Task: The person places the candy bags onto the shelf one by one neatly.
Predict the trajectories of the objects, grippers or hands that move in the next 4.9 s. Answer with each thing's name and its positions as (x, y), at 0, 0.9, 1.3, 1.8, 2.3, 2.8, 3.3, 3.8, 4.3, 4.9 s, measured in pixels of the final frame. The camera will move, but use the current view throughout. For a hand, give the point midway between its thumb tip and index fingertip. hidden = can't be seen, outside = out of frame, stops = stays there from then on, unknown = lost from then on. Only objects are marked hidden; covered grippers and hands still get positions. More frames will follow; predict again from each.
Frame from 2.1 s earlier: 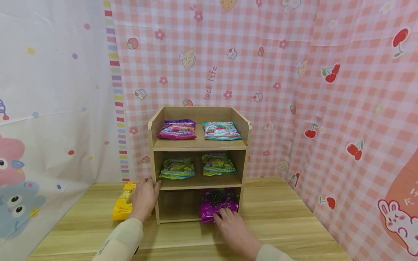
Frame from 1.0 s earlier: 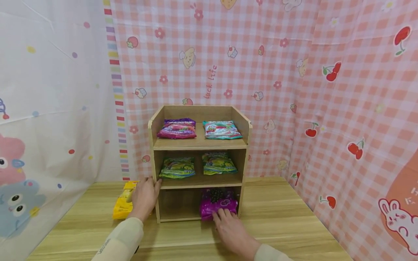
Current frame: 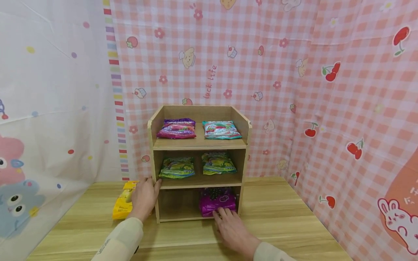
left hand: (159, 182) (159, 181) (159, 181) (159, 180) (159, 180) (159, 180) (159, 181) (158, 177) (157, 181) (136, 200)
right hand: (213, 217) (212, 214) (213, 214) (220, 202) (243, 163) (239, 166) (236, 172) stops

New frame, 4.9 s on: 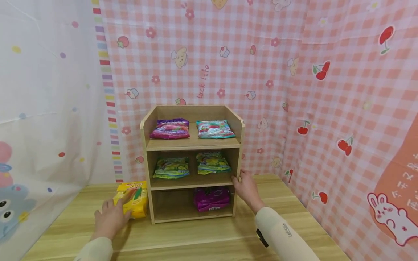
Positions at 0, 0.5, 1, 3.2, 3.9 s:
yellow candy bag: (130, 199) (131, 198) (130, 201) (131, 214) (130, 213)
left hand: (130, 202) (139, 207) (137, 212) (119, 219) (122, 215)

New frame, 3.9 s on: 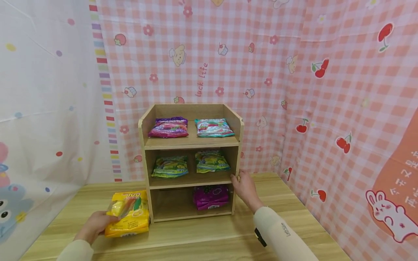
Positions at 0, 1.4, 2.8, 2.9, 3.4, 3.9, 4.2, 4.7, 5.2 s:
yellow candy bag: (128, 212) (123, 185) (131, 180) (135, 182) (149, 196) (161, 206) (168, 216) (166, 220) (168, 215)
left hand: (121, 215) (118, 190) (120, 180) (124, 182) (138, 192) (150, 200) (157, 207) (158, 212) (159, 209)

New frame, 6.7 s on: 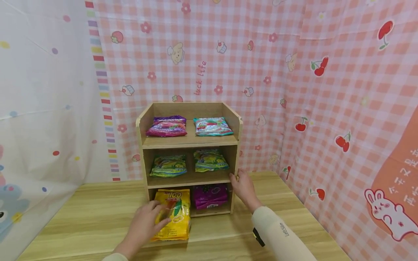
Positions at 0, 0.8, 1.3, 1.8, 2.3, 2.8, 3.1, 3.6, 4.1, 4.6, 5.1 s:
yellow candy bag: (172, 213) (172, 210) (173, 204) stops
left hand: (170, 210) (176, 224) (178, 213) (178, 215) (174, 218) (171, 214) (172, 216) (170, 215) (169, 213) (172, 216) (172, 218)

